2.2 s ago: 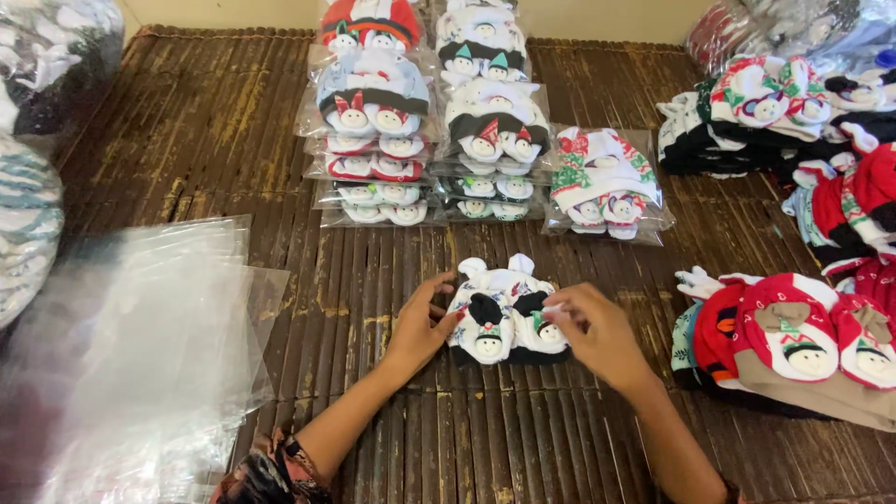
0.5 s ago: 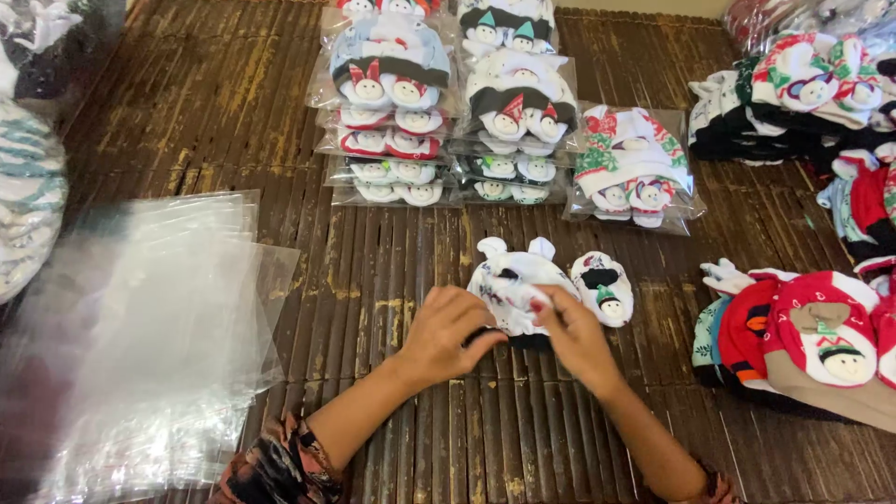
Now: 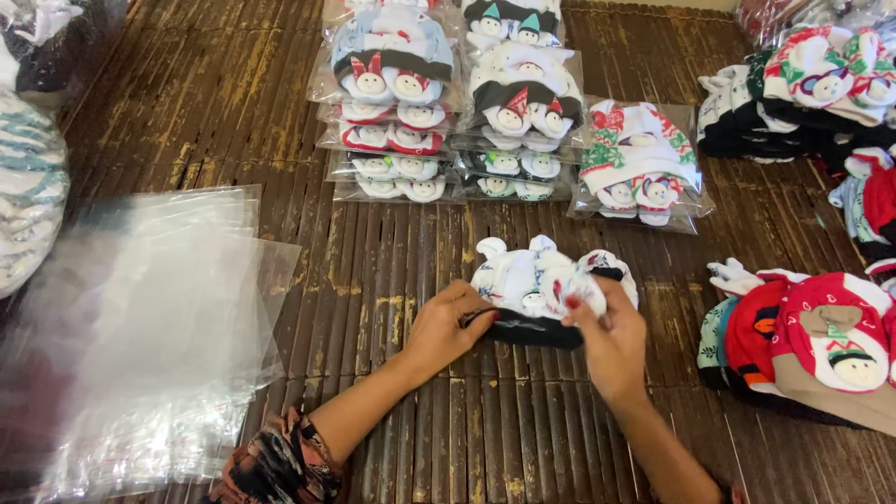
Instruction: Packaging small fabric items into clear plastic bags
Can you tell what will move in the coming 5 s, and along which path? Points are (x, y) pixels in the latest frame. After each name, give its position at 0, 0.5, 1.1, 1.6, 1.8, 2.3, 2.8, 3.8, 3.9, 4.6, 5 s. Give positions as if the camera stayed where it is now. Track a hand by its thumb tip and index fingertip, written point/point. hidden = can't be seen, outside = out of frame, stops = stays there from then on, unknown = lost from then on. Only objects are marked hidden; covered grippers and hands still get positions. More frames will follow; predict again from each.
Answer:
white baby bootie with snowman face: (571, 291) (520, 328) (510, 334) (510, 332) (511, 334) (505, 340) (510, 338) (505, 336) (505, 337) (498, 329) (498, 328)
left hand: (489, 316)/(489, 314) (502, 319)/(508, 306) (485, 320)/(495, 307) (488, 319)/(505, 309) (485, 319)/(502, 311) (478, 325)/(495, 323) (483, 327)/(495, 328) (496, 320)/(492, 324) (495, 320)/(491, 322) (472, 301)/(483, 286) (478, 311)/(489, 292)
right hand: (573, 301)/(575, 286) (527, 344)/(524, 317) (551, 347)/(520, 319) (516, 342)/(530, 323) (510, 346)/(525, 324) (513, 338)/(513, 333) (525, 320)/(518, 318) (572, 331)/(565, 320) (563, 322)/(559, 316) (533, 340)/(522, 329) (532, 333)/(521, 319)

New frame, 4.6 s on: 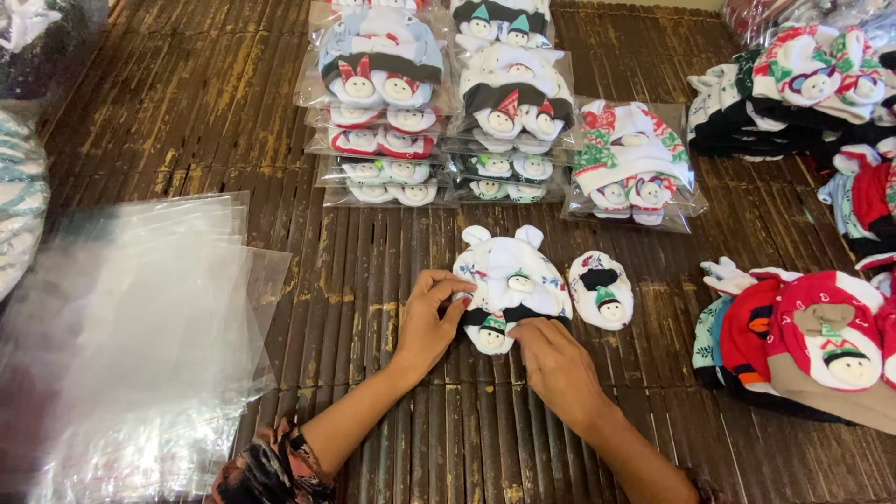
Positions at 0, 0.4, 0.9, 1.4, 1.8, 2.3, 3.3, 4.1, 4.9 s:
white baby hat with ears and black brim: (511, 281) (510, 279) (513, 272) (513, 278) (515, 281) (525, 273) stops
white baby bootie with snowman face: (490, 333) (491, 333) (493, 337) (495, 341) (495, 341) (497, 334) (502, 320) (502, 326) hidden
white baby bootie with snowman face: (601, 290) (601, 290) (595, 278) (604, 297) (534, 348) (534, 336) (531, 332) (536, 342) (555, 347)
left hand: (464, 306)/(474, 290) (470, 316)/(481, 296) (526, 327)/(539, 316) (521, 304)/(524, 303) (538, 307)/(535, 308) (536, 307)/(540, 296) (502, 296)/(501, 288) (485, 311)/(493, 311) (530, 318)/(537, 304)
right hand: (526, 343)/(514, 333) (524, 337)/(513, 323) (600, 312)/(583, 280) (622, 302)/(618, 281) (536, 362)/(520, 338) (540, 353)/(542, 322) (522, 317)/(522, 311) (512, 311)/(513, 306) (569, 336)/(573, 330)

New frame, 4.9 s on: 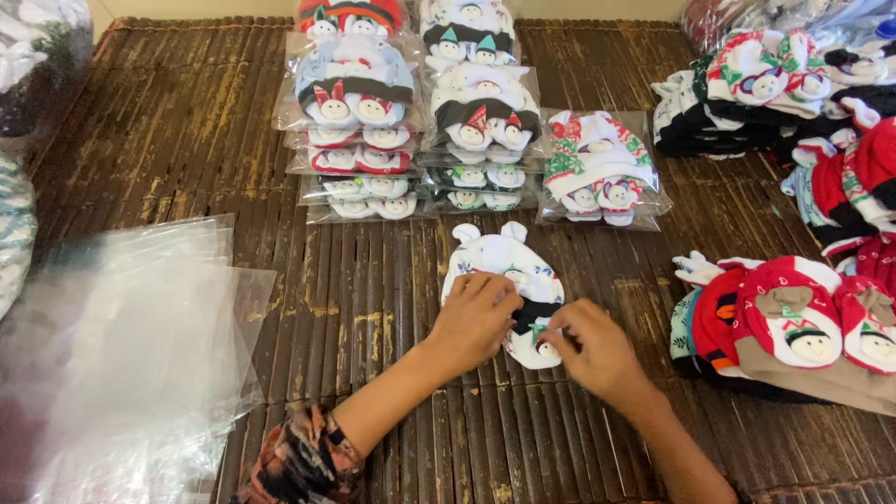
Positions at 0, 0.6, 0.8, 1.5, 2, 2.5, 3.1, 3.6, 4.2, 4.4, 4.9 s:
white baby bootie with snowman face: (535, 346) (515, 332) (523, 322) (532, 326) (536, 343) (534, 345) (527, 343) stops
left hand: (510, 319)/(515, 305) (512, 299)/(514, 296) (515, 303)/(513, 301) (498, 311)/(504, 305) (502, 319)/(504, 318) (514, 323)/(519, 311) (509, 316)/(509, 317) (505, 321)/(516, 310) (502, 323)/(511, 314) (504, 323)/(507, 318) (506, 325)/(505, 322)
right hand: (548, 335)/(552, 329) (528, 343)/(511, 321) (543, 331)/(533, 307) (553, 323)/(547, 313) (560, 328)/(561, 318) (546, 340)/(552, 333) (537, 341)/(541, 337) (534, 331)/(536, 326) (541, 328)/(538, 328) (547, 321)/(547, 319) (532, 316)/(542, 318)

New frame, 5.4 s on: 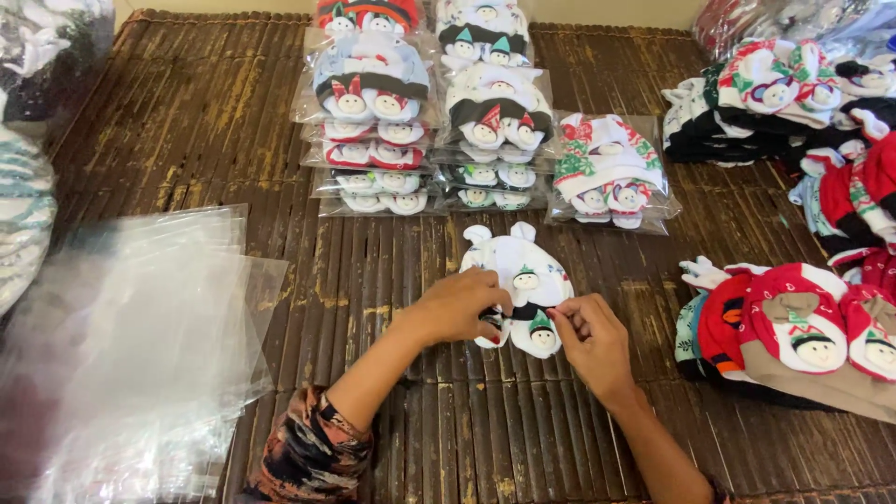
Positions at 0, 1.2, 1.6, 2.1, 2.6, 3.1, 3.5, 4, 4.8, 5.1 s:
white baby hat with ears and black brim: (515, 274) (512, 278) (512, 278) (512, 278) (512, 278) (512, 278) (512, 278) (500, 289) (593, 349) (501, 357)
white baby bootie with snowman face: (489, 332) (488, 326) (488, 326) (488, 326) (488, 326) (488, 326) (488, 326) (470, 335) (582, 428) (511, 433)
white baby bootie with snowman face: (538, 335) (544, 333) (544, 333) (544, 333) (544, 333) (544, 333) (544, 333) (527, 355) (646, 426) (558, 416)
clear plastic bag: hidden (179, 357) (171, 357) (172, 347) (361, 333) (444, 297) (420, 282) (410, 289) (435, 290) (435, 289)
left hand: (494, 335)/(500, 316) (423, 294)/(424, 284) (219, 357)/(215, 352) (199, 328)/(196, 301) (391, 269)/(396, 229) (468, 370)/(496, 349) (451, 309)/(452, 307) (431, 291)/(437, 287) (484, 337)/(493, 336) (462, 349)/(470, 336)
right hand: (551, 312)/(558, 314) (576, 308)/(578, 308) (579, 318)/(581, 313) (581, 316)/(580, 311) (474, 378)/(469, 313) (521, 342)/(519, 346) (572, 286)/(584, 293) (513, 295)/(532, 291) (640, 372)/(651, 312) (528, 365)/(534, 350)

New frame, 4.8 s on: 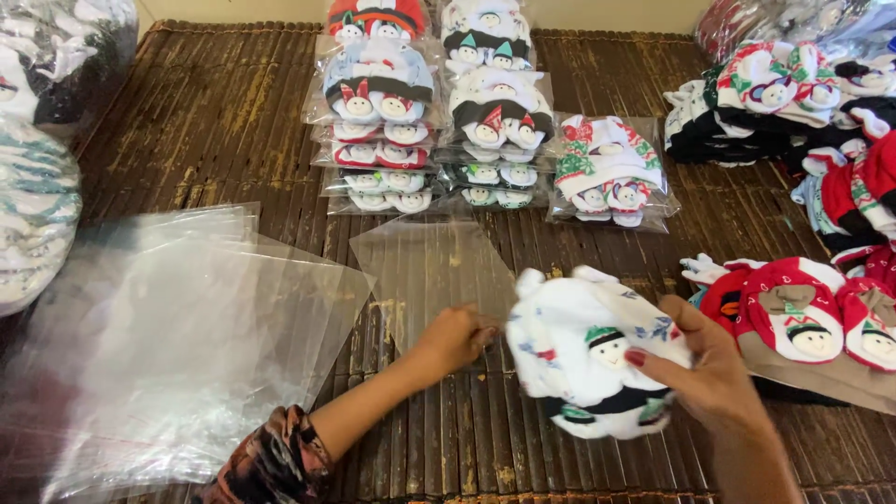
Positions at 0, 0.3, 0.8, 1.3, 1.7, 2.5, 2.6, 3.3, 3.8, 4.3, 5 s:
white baby hat with ears and black brim: (594, 343) (503, 351) (518, 350) (530, 348) (509, 347) (491, 348) (486, 349) (492, 326) (491, 328) (485, 319) (480, 295)
white baby bootie with snowman face: (581, 419) (512, 424) (512, 430) (517, 425) (510, 421) (493, 427) (490, 428) (485, 417) (488, 413) (495, 394) (463, 358)
white baby bootie with snowman face: (644, 416) (557, 406) hidden hidden hidden (538, 411) (533, 411) (529, 395) (535, 393) (541, 372) (515, 360)
clear plastic bag: (437, 284) (437, 282) (438, 284) (440, 274) (441, 275) (435, 278) (436, 280) (463, 286) (472, 291) (467, 285) (465, 281)
left hand: (487, 333)/(496, 332) (465, 344)/(473, 332) (467, 319)/(477, 317) (484, 316)/(502, 282) (490, 332)/(510, 295) (495, 321)/(499, 291) (493, 324)/(502, 291) (508, 366)/(526, 330) (507, 373)/(515, 335) (498, 431)/(498, 334) (469, 384)/(467, 315)
right hand: (641, 366)/(652, 308) (530, 360)/(536, 345) (473, 384)/(465, 327) (468, 369)/(474, 336) (486, 360)/(504, 319) (512, 368)/(518, 347) (510, 371)/(512, 347) (533, 353)/(537, 308) (555, 368)/(579, 343) (564, 385)/(550, 307) (546, 357)/(526, 308)

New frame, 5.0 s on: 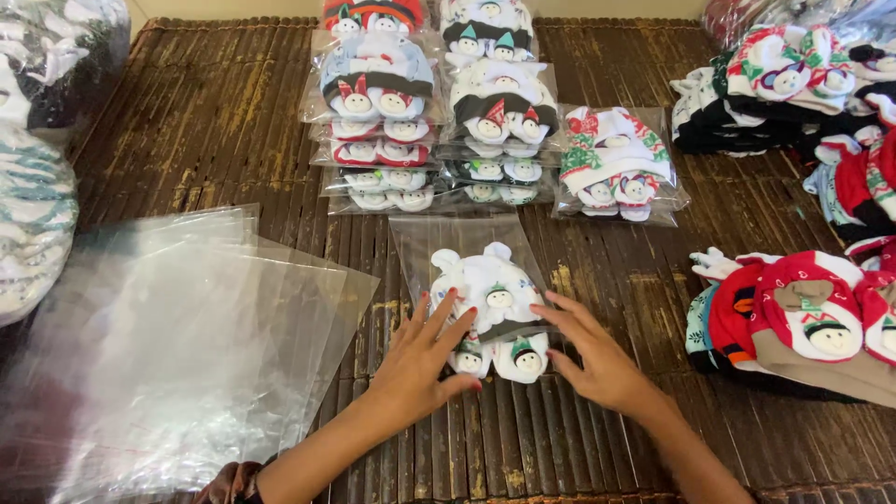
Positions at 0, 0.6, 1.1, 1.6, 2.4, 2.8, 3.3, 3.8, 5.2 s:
white baby hat with ears and black brim: (484, 294) (479, 286) (486, 288) (484, 282) (486, 295) (492, 298) (479, 272) (478, 258) (483, 253)
white baby bootie with snowman face: (469, 358) (466, 349) (465, 349) (462, 337) (468, 354) (460, 339) (450, 321) (463, 311) (462, 284)
white baby bootie with snowman face: (521, 358) (513, 350) (512, 356) (511, 334) (518, 354) (526, 362) (513, 311) (510, 311) (518, 286)
clear plastic bag: (469, 280) (468, 279) (479, 284) (479, 280) (482, 296) (489, 303) (487, 306) (485, 303) (488, 276)
left hand: (475, 384)/(472, 314) (470, 362)/(470, 304) (467, 367)/(471, 315) (456, 350)/(450, 322) (464, 362)/(469, 341) (483, 369)/(507, 330) (488, 379)/(512, 353) (471, 342)/(466, 320) (424, 306)/(422, 305)
right hand: (552, 355)/(532, 306) (516, 330)/(517, 299) (536, 336)/(531, 316) (535, 335)/(538, 322) (547, 357)/(546, 340) (514, 441)/(493, 402) (463, 360)/(469, 304) (508, 437)/(493, 389) (571, 293)/(565, 299)

